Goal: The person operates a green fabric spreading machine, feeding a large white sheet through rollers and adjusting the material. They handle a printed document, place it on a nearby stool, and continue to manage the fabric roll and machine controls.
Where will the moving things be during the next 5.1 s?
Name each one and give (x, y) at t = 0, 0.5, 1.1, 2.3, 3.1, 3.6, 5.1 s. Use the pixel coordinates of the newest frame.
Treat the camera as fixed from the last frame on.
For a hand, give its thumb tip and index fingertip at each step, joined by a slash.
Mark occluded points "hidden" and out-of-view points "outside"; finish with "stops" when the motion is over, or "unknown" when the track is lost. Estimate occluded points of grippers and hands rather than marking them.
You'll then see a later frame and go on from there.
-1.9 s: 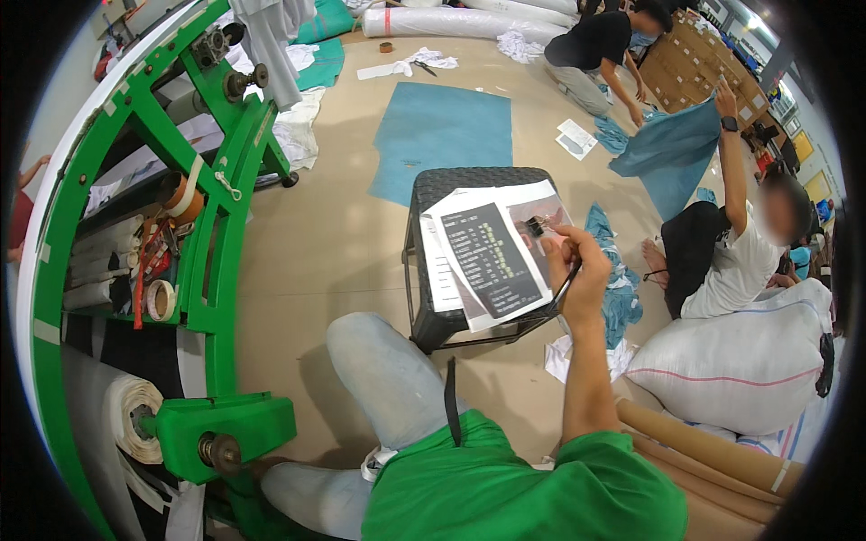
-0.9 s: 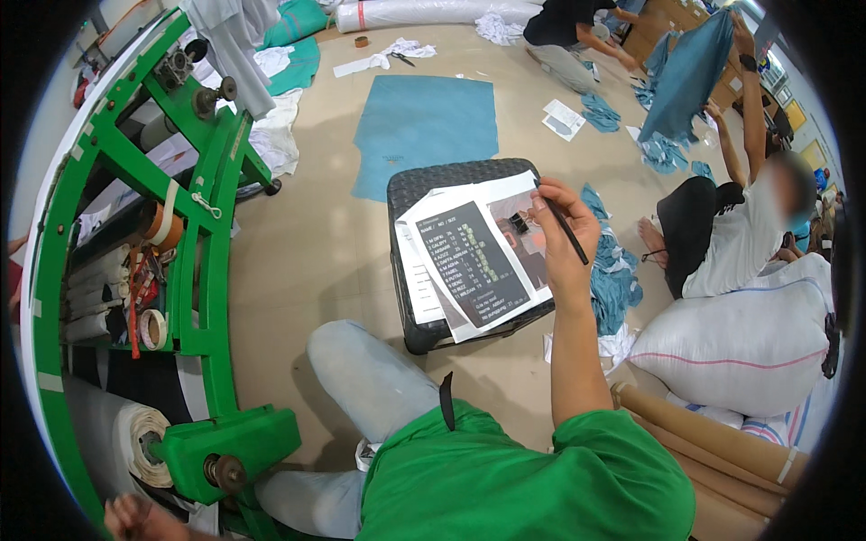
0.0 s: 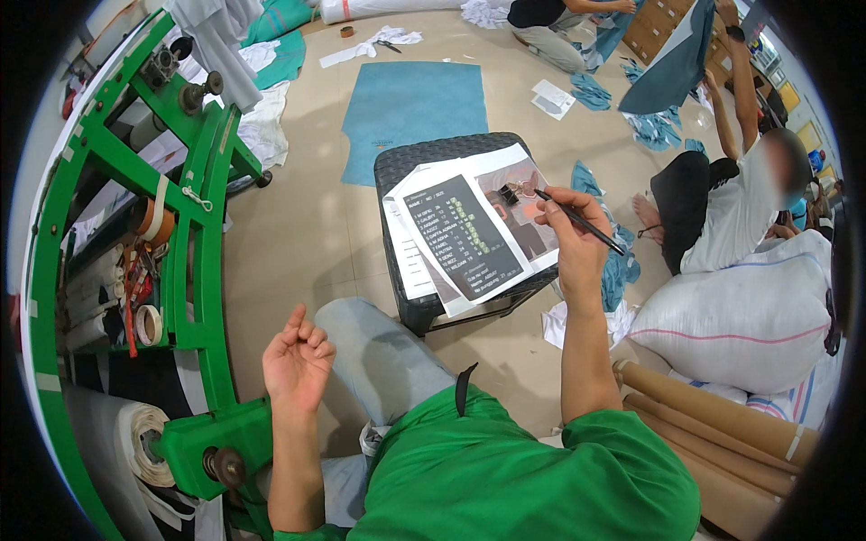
black pen: (579, 220) (536, 237) (547, 230) (637, 224) (657, 227) (626, 228) (366, 430)
left hand: (291, 330)/(300, 308) (457, 304)/(448, 270) (461, 285)/(435, 254) (465, 277)/(439, 248) (462, 285)/(447, 255) (411, 271)/(420, 259) (329, 361)/(381, 370)
right hand: (550, 205)/(552, 194) (506, 227)/(507, 216) (519, 222)/(516, 210) (624, 201)/(627, 185) (634, 201)/(646, 193) (588, 203)/(589, 191) (377, 406)/(366, 400)

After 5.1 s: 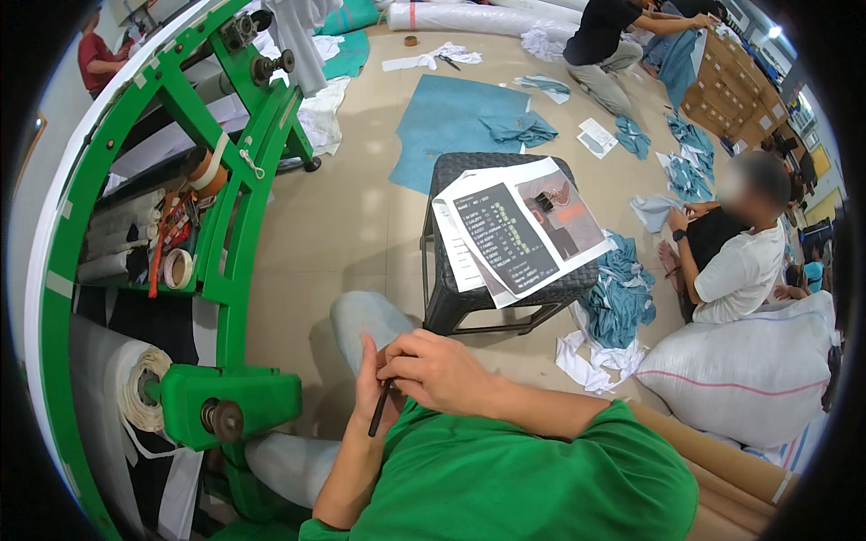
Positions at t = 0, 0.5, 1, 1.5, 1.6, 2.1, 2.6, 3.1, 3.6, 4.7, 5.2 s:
black pen: (380, 404) (383, 349) (356, 347) (328, 344) (322, 349) (190, 293) (168, 340) (166, 368) (169, 366) (173, 369) (175, 362)
left hand: (356, 334)/(405, 350) (356, 323)/(375, 343) (388, 312)/(399, 329) (289, 338)/(319, 336) (274, 356)/(301, 345) (193, 485)/(204, 496) (206, 487)/(211, 488) (207, 471)/(208, 477) (206, 467)/(211, 466) (126, 403)/(135, 402) (128, 406)/(134, 402)
right hand: (396, 383)/(387, 375) (388, 369)/(376, 339) (382, 395)/(391, 268) (329, 348)/(310, 331) (316, 350)/(303, 352) (190, 320)/(183, 300) (167, 365)/(171, 329) (172, 385)/(175, 351) (172, 384)/(177, 358) (172, 380)/(176, 355) (172, 377)/(177, 350)

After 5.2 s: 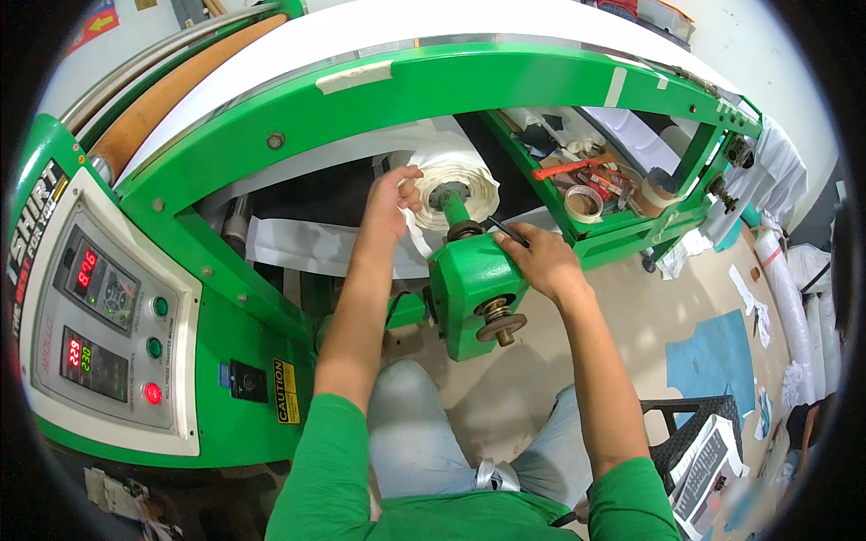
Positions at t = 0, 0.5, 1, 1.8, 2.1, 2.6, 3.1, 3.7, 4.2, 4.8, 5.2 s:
black pen: (509, 233) (517, 226) (516, 225) (507, 228) (499, 228) (491, 229) (474, 213) stops
left hand: (411, 166)/(416, 174) (445, 147)/(435, 162) (432, 180)/(428, 182) (402, 137)/(386, 130) (395, 141)/(387, 135) (412, 163)/(397, 148) (407, 165)/(387, 149) (411, 163)/(389, 144) (415, 167)/(396, 143) (404, 167)/(390, 143) (390, 163)/(381, 145)
right hand: (500, 236)/(515, 229) (506, 232)/(519, 224) (505, 232)/(519, 226) (500, 234)/(512, 232) (493, 232)/(507, 234) (481, 234)/(503, 238) (476, 231)/(492, 235) stops

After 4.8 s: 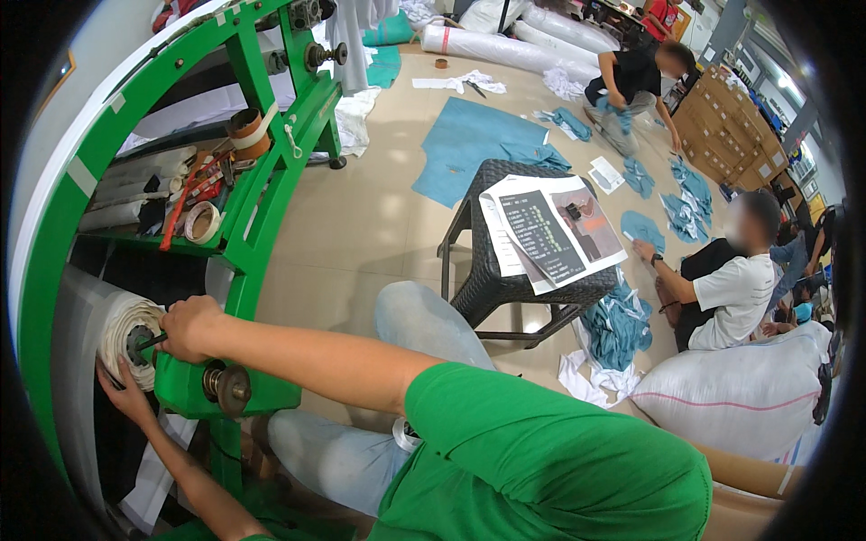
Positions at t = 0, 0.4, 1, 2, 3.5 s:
black pen: (152, 341) (155, 341) (155, 342) (154, 338) (177, 295)
left hand: (116, 360)/(97, 356) (116, 362)/(102, 358) (160, 405)/(143, 404) (186, 433)/(192, 431) (195, 437)/(183, 447)
right hand: (161, 352)/(176, 332) (168, 350)/(179, 329) (165, 349)/(177, 328) (162, 346)/(173, 337) (177, 320)/(174, 316)

